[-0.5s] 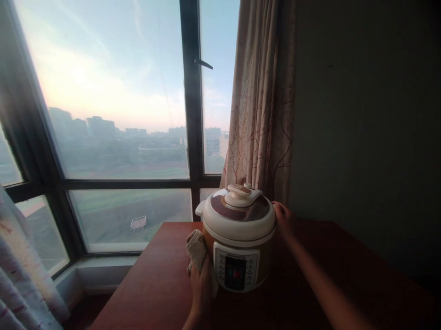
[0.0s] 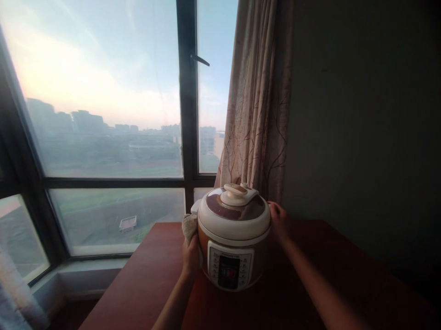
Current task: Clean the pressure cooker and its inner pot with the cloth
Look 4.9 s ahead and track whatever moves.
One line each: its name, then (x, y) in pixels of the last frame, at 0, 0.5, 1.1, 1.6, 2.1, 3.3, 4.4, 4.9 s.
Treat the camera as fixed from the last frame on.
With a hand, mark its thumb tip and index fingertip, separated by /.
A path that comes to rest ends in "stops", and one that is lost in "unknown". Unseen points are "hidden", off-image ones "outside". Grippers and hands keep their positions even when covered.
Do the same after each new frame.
beige patterned cloth: (190, 229) (197, 209) (203, 189) (189, 213) (193, 200) (189, 238) (201, 193) (196, 233)
brown and white pressure cooker body: (233, 258) (232, 260) (232, 259) (232, 264) (232, 267) (232, 267) (235, 279) (235, 280)
round white and brown cooker lid: (234, 208) (234, 208) (234, 208) (234, 208) (234, 208) (234, 213) (235, 219) (235, 219)
right hand: (272, 205)/(265, 204) (271, 204)/(264, 204) (271, 204)/(264, 204) (270, 203)/(262, 204) (269, 203)/(262, 204) (268, 202)/(261, 204) (263, 198)/(257, 202) (263, 198)/(256, 202)

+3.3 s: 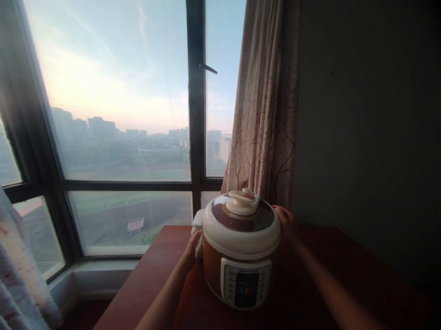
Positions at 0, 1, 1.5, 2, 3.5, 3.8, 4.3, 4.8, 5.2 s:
beige patterned cloth: (198, 242) (209, 196) (205, 237) (198, 294) (196, 232) (177, 217) (203, 210) stops
brown and white pressure cooker body: (240, 273) (244, 286) (244, 286) (243, 287) (243, 266) stops
left hand: (202, 231)/(207, 233) (205, 193)/(206, 192) unknown
right hand: (277, 207)/(269, 209) (272, 203)/(265, 206) (272, 203)/(265, 206) (272, 203)/(264, 206) (280, 206)/(273, 208) (279, 205)/(273, 208) (275, 202)/(273, 207) (242, 186)/(239, 186) (231, 195)/(234, 194)

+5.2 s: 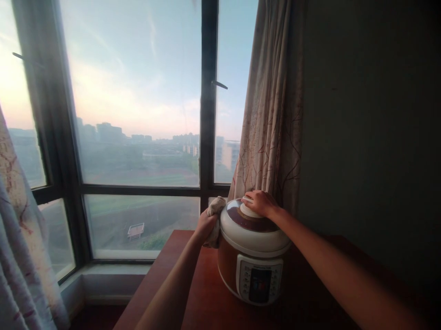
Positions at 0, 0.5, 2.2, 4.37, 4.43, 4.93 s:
beige patterned cloth: (216, 216) (216, 216) (216, 213) (229, 194) (229, 194) (227, 171)
brown and white pressure cooker body: (254, 270) (249, 269) (262, 261) (271, 233) stops
round white and brown cooker lid: (255, 222) (255, 219) (348, 302) (356, 308) stops
black inner pot: hidden hidden (255, 223) (248, 204) (248, 204) (252, 187)
left hand: (217, 217)/(221, 210) (215, 218)/(220, 212) (217, 216)/(219, 211) (228, 202)/(230, 192) (228, 201)/(230, 192) (228, 180)/(227, 168)
right hand: (242, 201)/(245, 200) (245, 196)/(247, 197) (331, 269)/(329, 263) (267, 207)/(271, 204) (267, 206)/(271, 203) (271, 180)/(275, 179)

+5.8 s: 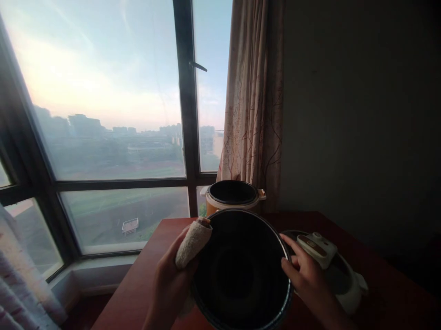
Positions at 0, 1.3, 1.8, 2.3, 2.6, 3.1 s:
beige patterned cloth: (194, 245) (210, 244) (226, 279) (241, 312) (243, 315) (256, 300)
black inner pot: (240, 269) (239, 281) (230, 275) (233, 277) stops
left hand: (197, 255)/(196, 229) (216, 284)/(223, 253) unknown
right hand: (281, 257)/(278, 235) (272, 265)/(267, 257) (269, 259)/(265, 261) (225, 308)/(217, 309) (236, 315)/(231, 329) (247, 326)/(244, 316)

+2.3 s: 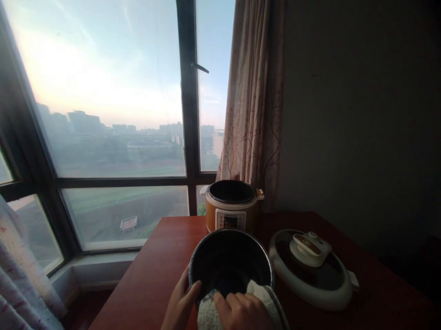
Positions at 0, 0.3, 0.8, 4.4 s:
beige patterned cloth: (238, 305) (240, 308) (252, 294) (250, 296)
left hand: (200, 277)/(201, 261) (200, 276)/(206, 256) (200, 250)/(210, 239) (196, 273)/(200, 273)
right hand: (223, 302)/(215, 302) (233, 308)/(228, 321) (243, 318)/(240, 309) (248, 300)/(243, 315)

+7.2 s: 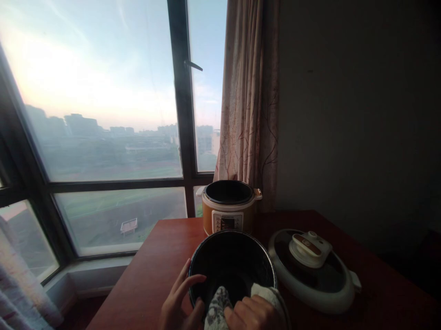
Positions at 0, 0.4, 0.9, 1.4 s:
beige patterned cloth: (243, 305) (249, 297) (249, 296) (245, 301)
left hand: (199, 297)/(202, 281) (192, 273)/(198, 258) (187, 272)/(188, 264) (196, 293)/(202, 280)
right hand: (238, 304)/(233, 321) (246, 312)/(249, 321) (246, 306)/(246, 319) (243, 303)/(243, 323)

